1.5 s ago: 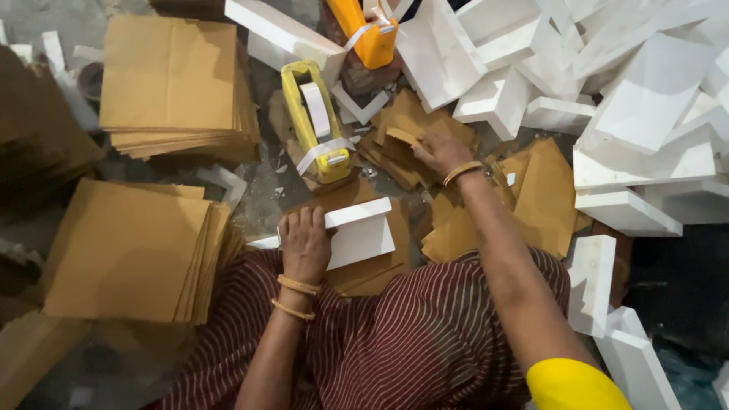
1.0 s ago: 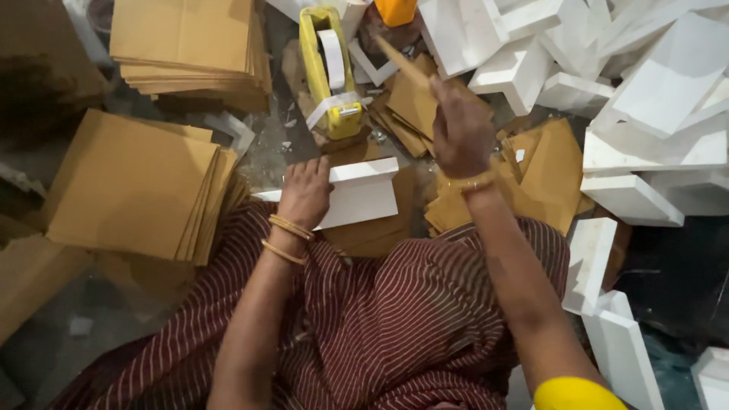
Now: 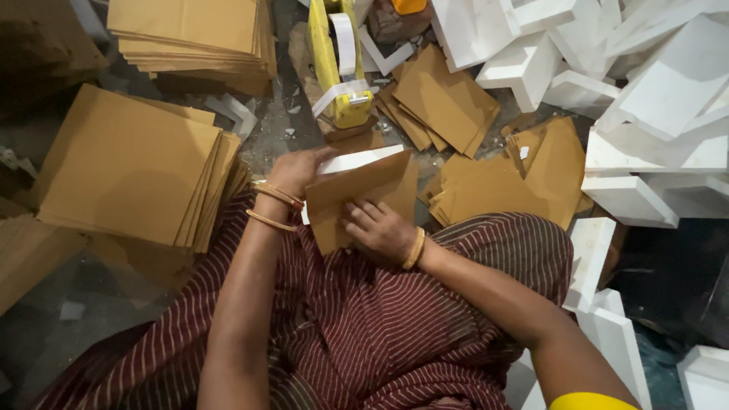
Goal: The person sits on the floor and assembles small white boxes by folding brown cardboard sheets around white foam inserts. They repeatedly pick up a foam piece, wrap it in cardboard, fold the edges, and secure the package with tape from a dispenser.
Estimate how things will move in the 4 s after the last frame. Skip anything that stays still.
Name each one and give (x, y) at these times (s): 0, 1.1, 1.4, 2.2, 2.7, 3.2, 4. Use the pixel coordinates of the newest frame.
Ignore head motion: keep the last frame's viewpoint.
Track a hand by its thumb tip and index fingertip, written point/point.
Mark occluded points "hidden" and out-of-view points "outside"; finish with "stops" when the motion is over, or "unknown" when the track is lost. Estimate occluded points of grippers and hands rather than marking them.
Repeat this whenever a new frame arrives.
white L-shaped foam piece: (355, 162) (342, 144) (337, 145) (334, 147) (335, 145) (336, 146) (335, 140)
creased brown cardboard sheet: (360, 196) (354, 172) (350, 172) (344, 173) (347, 177) (345, 179) (343, 173)
left hand: (339, 174)/(335, 152) (333, 160)/(320, 130) (319, 158)/(316, 137) (317, 158)/(317, 141) (319, 156)/(319, 142) stops
right hand: (355, 233)/(345, 218) (325, 231)/(319, 194) (318, 230)/(314, 196) (358, 81)/(357, 87) (372, 156)/(369, 153) (377, 162)/(384, 158) (370, 140)/(374, 116)

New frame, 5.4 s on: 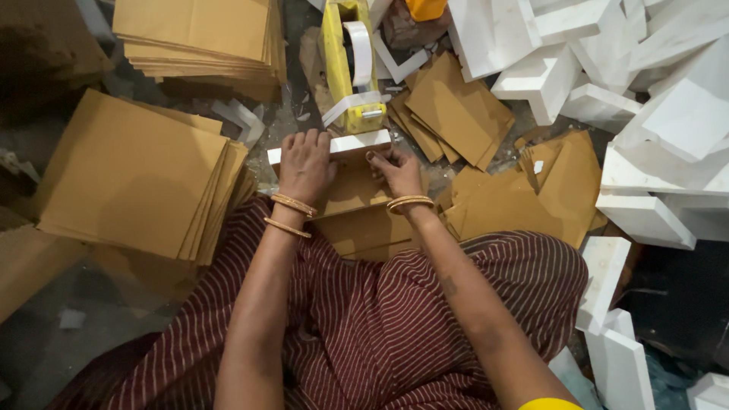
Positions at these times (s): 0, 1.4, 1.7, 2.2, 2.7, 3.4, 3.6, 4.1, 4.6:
white L-shaped foam piece: (339, 146) (339, 157) (342, 159) (352, 172) (356, 183) (379, 152) (374, 153) (396, 139) (391, 137)
creased brown cardboard sheet: (347, 182) (348, 187) (349, 189) (358, 200) (363, 209) (384, 183) (383, 184) (401, 170) (394, 168)
left hand: (337, 162)/(327, 141) (327, 170)/(329, 145) (324, 169)/(330, 148) (334, 177)/(341, 162) (339, 184)/(345, 171) (328, 175)/(333, 152) (334, 175)/(335, 153) (350, 161)/(346, 138) (344, 160)/(341, 136)
right hand: (371, 156)/(373, 160) (374, 153)/(378, 138) (372, 132)/(369, 137) (376, 154)/(373, 152) (386, 152)/(389, 140) (427, 129)/(415, 103) (376, 95)/(376, 95) (366, 173)/(363, 167) (363, 170)/(362, 167)

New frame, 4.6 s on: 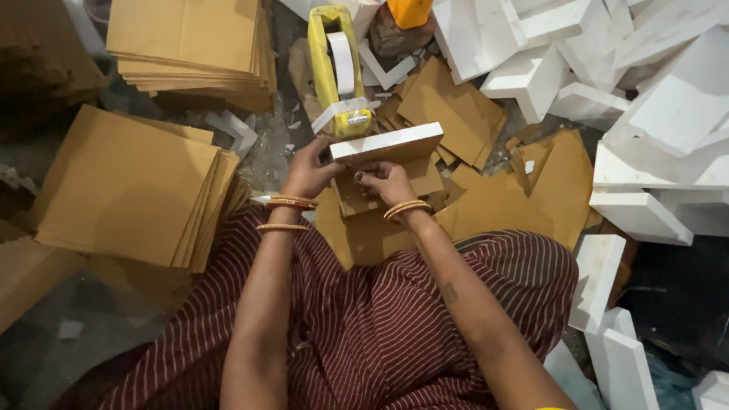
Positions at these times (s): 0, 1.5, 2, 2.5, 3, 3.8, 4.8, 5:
white L-shaped foam piece: (386, 142) (387, 143) (392, 158) (393, 170) (382, 175) (379, 175) (375, 137) (340, 173)
creased brown cardboard sheet: (391, 173) (390, 174) (384, 191) (381, 201) (381, 203) (382, 209) (385, 176) (350, 198)
left hand: (340, 167)/(337, 143) (353, 167)/(340, 144) (340, 183)/(334, 149) (339, 194)/(344, 170) (335, 201)/(340, 177) (361, 197)/(339, 153) (348, 188)/(339, 157) (328, 184)/(330, 159)
right hand: (359, 176)/(359, 173) (373, 167)/(377, 163) (353, 147)/(359, 144) (353, 159)/(356, 157) (361, 167)/(369, 162) (378, 192)/(367, 164) (402, 176)/(413, 166) (415, 151)/(422, 138)

